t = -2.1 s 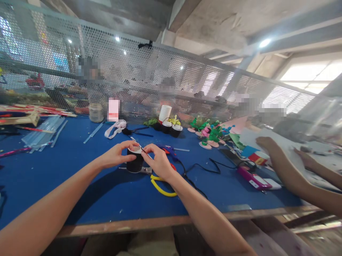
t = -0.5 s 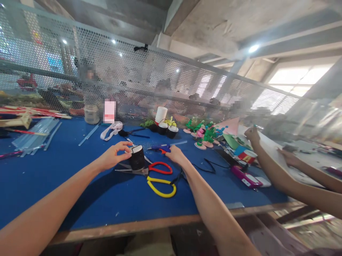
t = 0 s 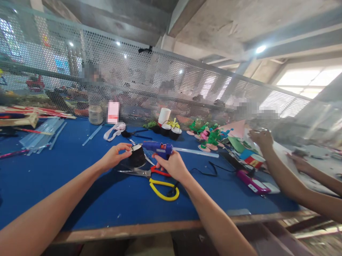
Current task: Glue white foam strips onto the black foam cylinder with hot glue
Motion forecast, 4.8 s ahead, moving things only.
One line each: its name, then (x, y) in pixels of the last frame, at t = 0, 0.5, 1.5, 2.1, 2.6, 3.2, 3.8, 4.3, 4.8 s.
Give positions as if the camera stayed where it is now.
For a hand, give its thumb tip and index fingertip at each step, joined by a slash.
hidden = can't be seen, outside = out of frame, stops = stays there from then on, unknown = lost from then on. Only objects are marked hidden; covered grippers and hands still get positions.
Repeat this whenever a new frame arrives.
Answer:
blue hot glue gun: (159, 149) (153, 156) (153, 156) (159, 151) (156, 154) (159, 150) (161, 148) (156, 153) (159, 151)
right hand: (155, 155)/(155, 157) (152, 160)/(151, 161) (152, 161)/(152, 164) (154, 158)/(157, 165) (154, 159)/(157, 166) (156, 156)/(162, 167) (156, 155)/(160, 164) (153, 159)/(156, 166) (154, 157)/(158, 166)

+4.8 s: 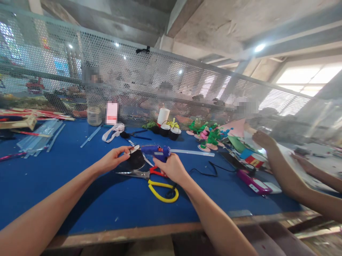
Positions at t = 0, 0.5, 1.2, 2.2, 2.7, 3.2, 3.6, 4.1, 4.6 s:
black foam cylinder with white top: (136, 157) (136, 157) (134, 155) (140, 172) (139, 173) (138, 175) stops
blue hot glue gun: (157, 151) (157, 149) (166, 145) (169, 154) stops
left hand: (134, 154)/(127, 158) (133, 154)/(127, 157) (130, 155)/(129, 158) (136, 163)/(135, 166) (136, 160)/(134, 166) (135, 161)/(132, 166) (135, 161)/(133, 166) (140, 169)/(140, 163) (138, 168)/(136, 166)
right hand: (153, 158)/(157, 167) (154, 155)/(157, 162) (165, 147)/(165, 154) (148, 153)/(149, 160) (149, 157)/(154, 162) (148, 162)/(153, 164) (147, 165)/(154, 165) (145, 167)/(145, 162) (147, 170)/(144, 164)

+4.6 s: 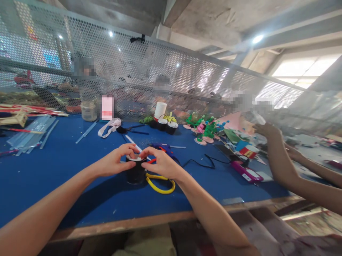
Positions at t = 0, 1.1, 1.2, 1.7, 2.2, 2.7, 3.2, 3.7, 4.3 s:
black foam cylinder with white top: (136, 171) (135, 169) (135, 169) (136, 168) (135, 168) (135, 169) (139, 173) (136, 161) (133, 155)
blue hot glue gun: (165, 148) (165, 148) (165, 148) (165, 148) (165, 148) (165, 148) (165, 148) (159, 146) (168, 130)
left hand: (134, 163)/(132, 161) (135, 162)/(131, 161) (135, 162)/(131, 161) (135, 161)/(131, 159) (136, 162)/(132, 162) (138, 160)/(133, 163) (141, 166)/(134, 169) (134, 154)/(131, 156) (131, 153)/(126, 155)
right hand: (144, 164)/(140, 158) (145, 158)/(143, 159) (145, 159)/(142, 159) (148, 158)/(144, 160) (149, 160)/(145, 162) (149, 159)/(147, 161) (141, 139)/(137, 138) (163, 145)/(164, 147) (163, 139)/(163, 139)

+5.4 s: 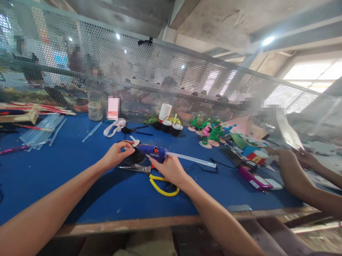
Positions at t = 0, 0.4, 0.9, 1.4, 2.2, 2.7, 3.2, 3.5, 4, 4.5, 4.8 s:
blue hot glue gun: (153, 151) (156, 149) (154, 150) (157, 146) (159, 146) (159, 145) (159, 146) (160, 144) (164, 141) (166, 148) (166, 148)
right hand: (152, 156)/(151, 157) (152, 155)/(151, 154) (153, 154)/(152, 156) (154, 153)/(152, 152) (154, 152)/(155, 158) (155, 151)/(154, 154) (154, 152)/(159, 162) (155, 151)/(159, 158) (163, 142)/(164, 150) (145, 142)/(146, 144) (130, 144)/(132, 149)

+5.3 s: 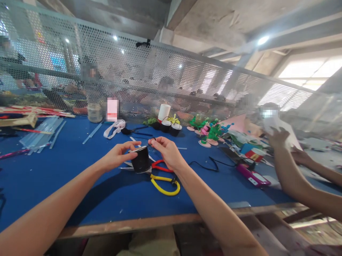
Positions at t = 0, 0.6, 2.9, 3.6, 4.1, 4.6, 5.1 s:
blue hot glue gun: (167, 149) (167, 149) hidden (160, 147) (155, 150) (155, 152) (159, 148)

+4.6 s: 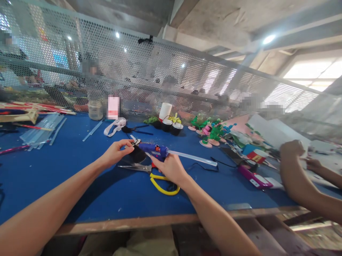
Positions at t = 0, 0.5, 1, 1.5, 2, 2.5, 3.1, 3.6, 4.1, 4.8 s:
blue hot glue gun: (155, 150) (159, 147) (158, 148) (158, 148) (155, 149) (160, 146) (158, 147) (156, 148) (161, 144) (160, 144)
right hand: (153, 155)/(154, 160) (154, 153)/(155, 158) (155, 154)/(157, 160) (154, 154)/(157, 160) (152, 156)/(155, 163) (155, 152)/(161, 163) (154, 154)/(158, 161) (153, 155)/(157, 163) (156, 151)/(160, 160) (155, 152)/(160, 161)

